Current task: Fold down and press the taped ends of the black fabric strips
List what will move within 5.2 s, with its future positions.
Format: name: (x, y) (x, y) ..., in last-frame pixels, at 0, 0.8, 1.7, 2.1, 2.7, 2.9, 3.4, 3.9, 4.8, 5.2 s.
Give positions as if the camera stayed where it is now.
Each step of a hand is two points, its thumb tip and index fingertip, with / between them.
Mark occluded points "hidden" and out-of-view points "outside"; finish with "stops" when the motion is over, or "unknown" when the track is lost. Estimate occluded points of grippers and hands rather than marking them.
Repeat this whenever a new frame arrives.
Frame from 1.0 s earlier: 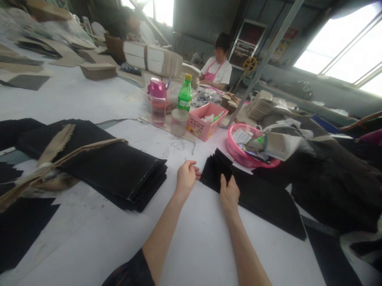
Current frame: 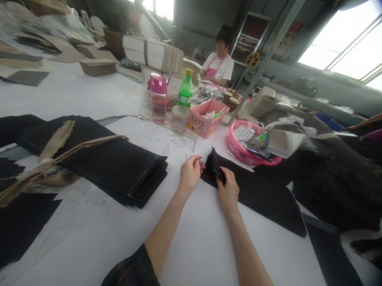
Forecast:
stack of black fabric strips: (254, 192) (255, 194) (255, 193) (256, 192) (258, 192) (259, 192) (260, 193) (255, 193) (245, 186) (249, 186)
left hand: (198, 161)/(203, 158) (201, 162)/(205, 159) (205, 161)/(209, 158) (194, 163)/(197, 160) (200, 166)/(205, 164) (204, 166)/(206, 164) (208, 173)/(208, 167) (207, 172)/(207, 166) (199, 167)/(205, 163) (209, 162)/(212, 157)
right hand: (219, 175)/(219, 167) (225, 173)/(223, 168) (216, 175)/(220, 165) (228, 173)/(227, 170) (233, 172)/(233, 168) (233, 172)/(234, 167) (241, 171)/(240, 167) (232, 172)/(232, 170) (206, 179)/(212, 166) (212, 177)/(213, 169)

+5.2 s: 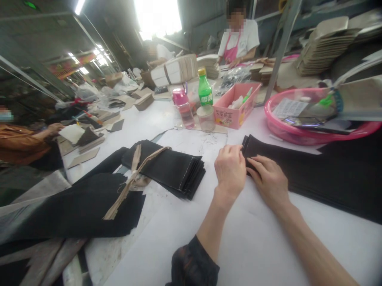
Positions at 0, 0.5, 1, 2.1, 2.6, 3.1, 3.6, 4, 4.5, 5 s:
tied bundle of black fabric strips: (162, 165) (162, 164) (161, 163) (159, 162) (159, 162) (163, 163) (168, 163) stops
left hand: (239, 154)/(242, 148) (188, 174)/(181, 169) (177, 171)/(175, 167) (174, 173)/(185, 169) (175, 173)/(187, 170) (194, 178)/(189, 169) (181, 171)/(186, 157) (194, 179)/(193, 163) (185, 175)/(186, 162) (192, 181)/(191, 164)

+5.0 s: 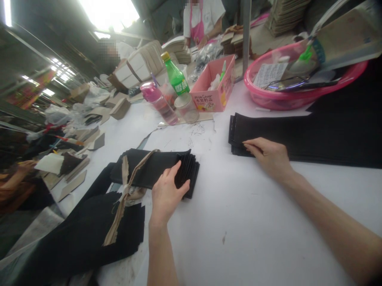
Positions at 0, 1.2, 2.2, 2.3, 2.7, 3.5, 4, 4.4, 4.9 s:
tied bundle of black fabric strips: (153, 170) (154, 170) (156, 169) (156, 169) (156, 169) (155, 169) (153, 169) (145, 173) (139, 178)
left hand: (186, 179)/(180, 161) (186, 178)/(179, 160) (188, 178)/(181, 160) (185, 177)/(180, 159) (183, 176)/(178, 159) (181, 178)/(176, 159) (180, 179)/(176, 160) (178, 180)/(173, 160) (176, 181)/(170, 163)
right hand: (247, 146)/(243, 144) (248, 146)/(243, 144) (248, 146)/(243, 145) (249, 146)/(243, 145) (248, 147)/(243, 144) (247, 147)/(243, 145) (246, 147)/(243, 144) (228, 163)/(221, 158) (198, 201)/(186, 193)

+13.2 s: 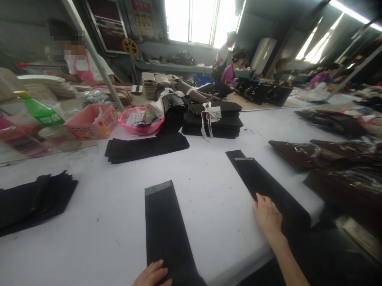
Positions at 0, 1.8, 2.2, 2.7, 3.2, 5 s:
black fabric strip with taped end: hidden (174, 250) (170, 251) (169, 250) (163, 245) hidden
right hand: (258, 202)/(258, 195) (197, 230)/(197, 217) (208, 243)/(213, 240) (215, 247)/(227, 248) (219, 235)/(226, 243) unknown

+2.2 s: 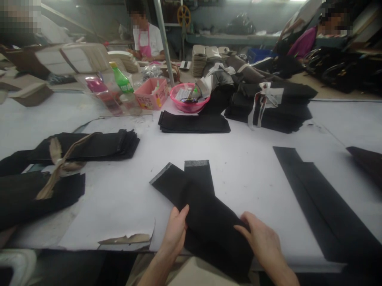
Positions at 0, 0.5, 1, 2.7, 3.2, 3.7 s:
black fabric strip with taped end: (203, 214) (202, 214) (198, 207) hidden hidden (215, 216)
left hand: (190, 204)/(188, 202) (189, 203)/(184, 209) (189, 205)/(183, 210) unknown
right hand: (238, 225)/(243, 224) (245, 231)/(258, 238) (254, 223)/(259, 233) unknown

